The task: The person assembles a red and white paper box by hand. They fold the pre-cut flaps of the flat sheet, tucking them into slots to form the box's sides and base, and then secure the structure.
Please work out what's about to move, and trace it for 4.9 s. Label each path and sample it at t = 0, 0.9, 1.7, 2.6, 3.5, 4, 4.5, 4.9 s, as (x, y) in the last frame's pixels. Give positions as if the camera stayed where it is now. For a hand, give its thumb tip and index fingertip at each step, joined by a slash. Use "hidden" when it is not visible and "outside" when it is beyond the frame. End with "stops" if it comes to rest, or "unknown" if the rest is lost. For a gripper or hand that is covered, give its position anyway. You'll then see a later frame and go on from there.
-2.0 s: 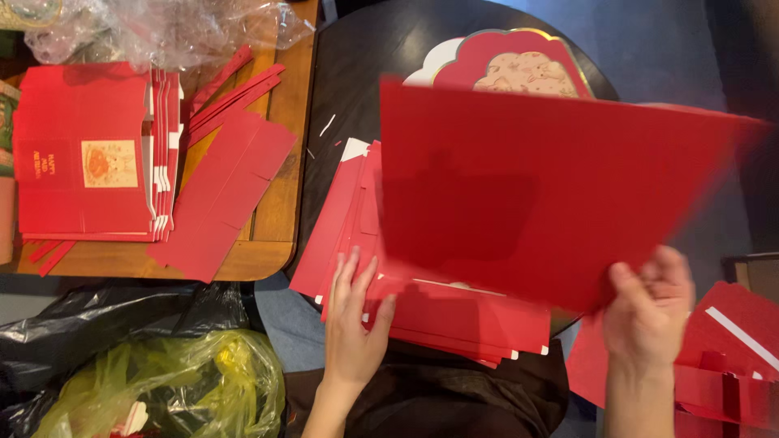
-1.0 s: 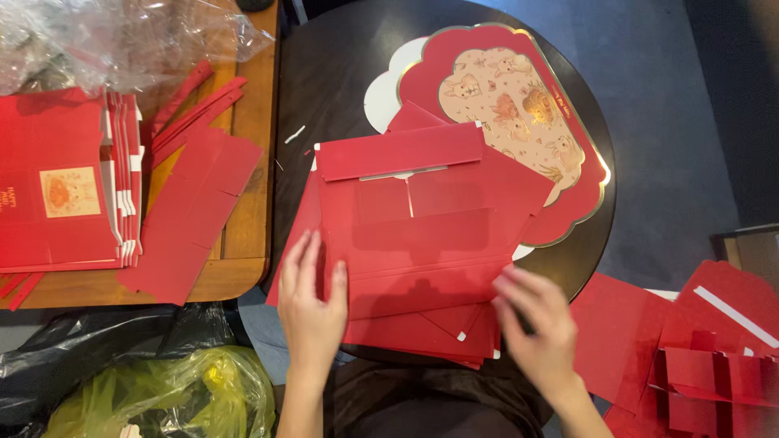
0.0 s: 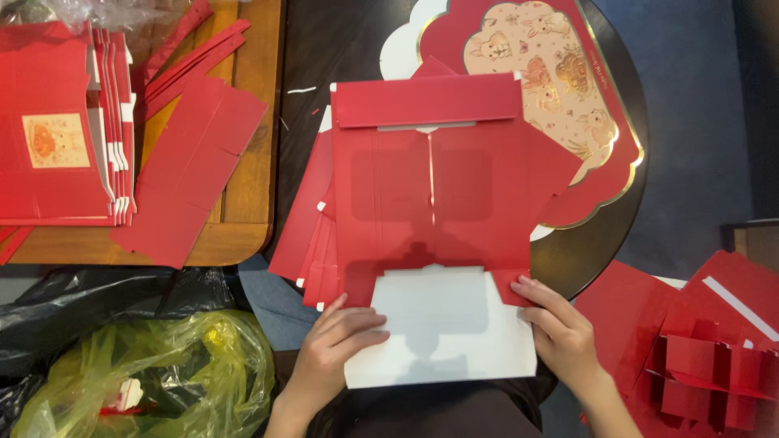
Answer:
red and white paper box blank: (432, 201) (436, 207) (454, 200) (447, 228) (437, 207) (433, 236) stops
left hand: (367, 343)/(382, 331) (393, 271)/(382, 220) (305, 258)/(301, 240) (322, 157)/(320, 155) (374, 53)/outside (364, 73)/(369, 15) (315, 74)/(309, 21) (254, 65)/(211, 46)
right hand: (530, 307)/(528, 311) (491, 266)/(514, 221) (592, 265)/(581, 262) (564, 234)/(603, 149) (575, 212)/(574, 155) (490, 157)/(469, 102) (473, 100)/outside (462, 115)/(472, 62)

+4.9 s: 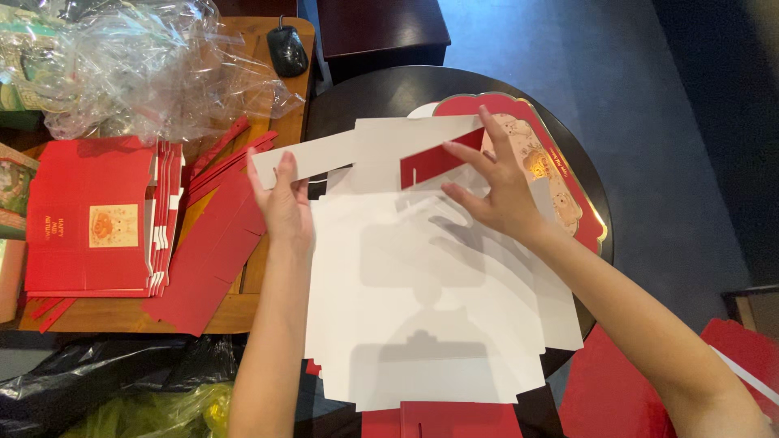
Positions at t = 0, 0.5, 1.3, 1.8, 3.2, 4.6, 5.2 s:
left hand: (287, 158)/(255, 146) (376, 145)/(391, 99) (421, 171)/(411, 167) (418, 254)/(417, 251) (390, 188)/(399, 166) (424, 236)/(421, 171) (423, 177)/(417, 182)
right hand: (444, 188)/(448, 150) (432, 195)/(435, 157) (484, 168)/(472, 152) (481, 245)/(473, 232) (468, 188)/(449, 162) (497, 254)/(497, 228) (488, 240)/(492, 214)

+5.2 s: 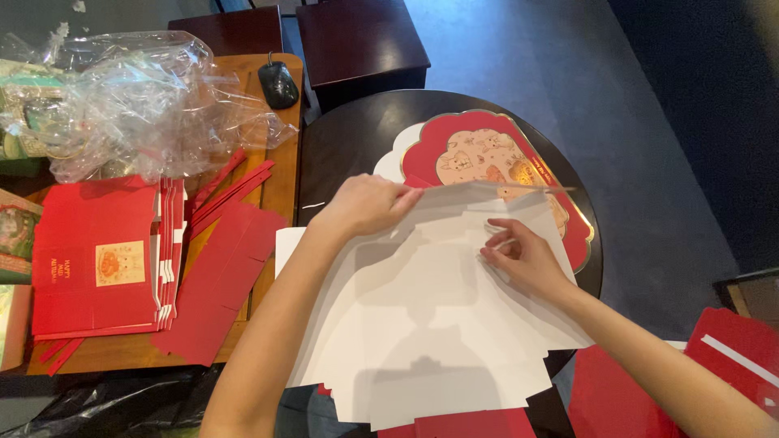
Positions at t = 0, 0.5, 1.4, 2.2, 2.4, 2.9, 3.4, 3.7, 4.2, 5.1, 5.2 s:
red and white paper box blank: (428, 304) (429, 302) (429, 305) (427, 303) (426, 305) (426, 308) (422, 306) (427, 305) (430, 317) stops
left hand: (418, 196)/(412, 201) (396, 192)/(395, 171) (399, 197)/(404, 178) (358, 189)/(369, 182) (353, 200)/(354, 185) (371, 198)/(375, 193) (373, 194)/(372, 192) (362, 196)/(375, 192) (364, 202)/(362, 199) (364, 229)/(386, 192) (370, 246)/(388, 191)
right hand: (487, 254)/(489, 228) (450, 186)/(453, 163) (447, 189)/(451, 180) (445, 187)/(452, 182) (446, 191)/(449, 181) (459, 192)/(458, 188) (460, 206)/(436, 183) (487, 204)/(439, 182) (522, 210)/(491, 202) (491, 212)/(466, 196) (490, 216)/(455, 188)

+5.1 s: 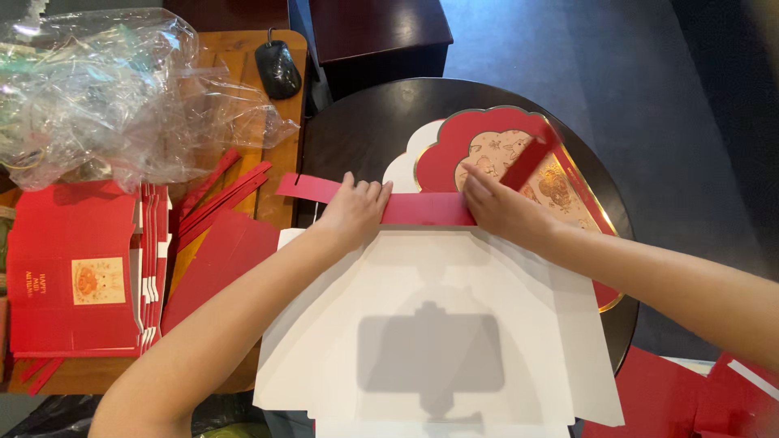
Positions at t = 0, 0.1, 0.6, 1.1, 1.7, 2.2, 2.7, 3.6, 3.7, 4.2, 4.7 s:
red and white paper box blank: (428, 326) (428, 323) (430, 313) (434, 295) (431, 277) (423, 295) (425, 297) (444, 294) (446, 295) (442, 281) (448, 277)
left hand: (361, 224)/(384, 183) (368, 244)/(387, 183) (411, 247)/(423, 184) (355, 296)/(363, 243) (385, 381)/(380, 367) (406, 412)/(423, 346) outside/(336, 294) outside/(312, 427) outside/(345, 421) (405, 411)/(402, 413) (405, 394)/(358, 369)
right hand: (500, 207)/(473, 189) (499, 211)/(461, 181) (488, 237)/(444, 186) (597, 298)/(565, 257) (517, 363)/(503, 342) (509, 383)/(479, 306) (553, 361)/(578, 250) (550, 416)/(517, 378) (548, 413)/(502, 383) (516, 401)/(497, 399) (545, 360)/(594, 352)

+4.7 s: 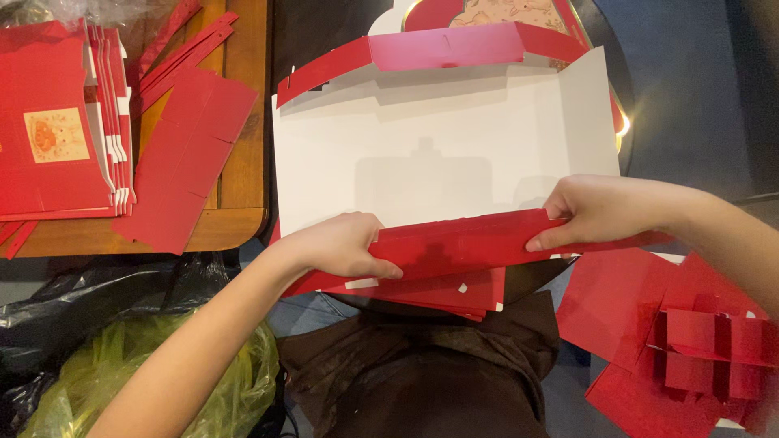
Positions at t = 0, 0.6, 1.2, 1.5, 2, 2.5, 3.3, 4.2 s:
red and white paper box blank: (444, 164) (444, 164) (445, 171) (444, 180) (444, 196) (444, 157) (435, 100) (434, 97)
left hand: (394, 278)/(346, 256) (406, 277)/(389, 225) (426, 274)/(410, 258) (407, 320)/(395, 303) (374, 329)/(402, 312) (386, 305)/(400, 269) (411, 245)/(421, 216) (421, 207)/(424, 194)
right hand: (536, 248)/(586, 239) (528, 258)/(484, 187) (524, 267)/(513, 263) (517, 300)/(497, 279) (558, 342)/(509, 278) (539, 299)/(491, 260) (497, 242)/(475, 214) (474, 206)/(475, 194)

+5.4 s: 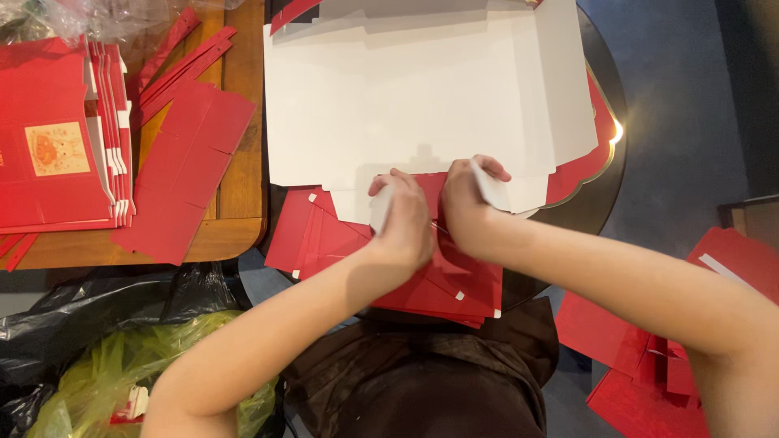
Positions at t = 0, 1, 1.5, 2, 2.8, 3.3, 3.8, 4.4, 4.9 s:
left hand: (421, 225)/(397, 182) (406, 219)/(424, 186) (416, 218)/(420, 194) (355, 247)/(349, 228) (382, 208)/(374, 179) (398, 218)/(410, 190) (347, 222)/(331, 203) (417, 218)/(398, 187) (400, 208)/(423, 183)
right hand: (487, 228)/(484, 194) (577, 196)/(557, 179) (505, 183)/(473, 166) (473, 218)/(464, 189) (465, 199)/(478, 173) (466, 211)/(465, 180) (450, 217)/(473, 195) (451, 214)/(460, 186) (446, 214)/(462, 189)

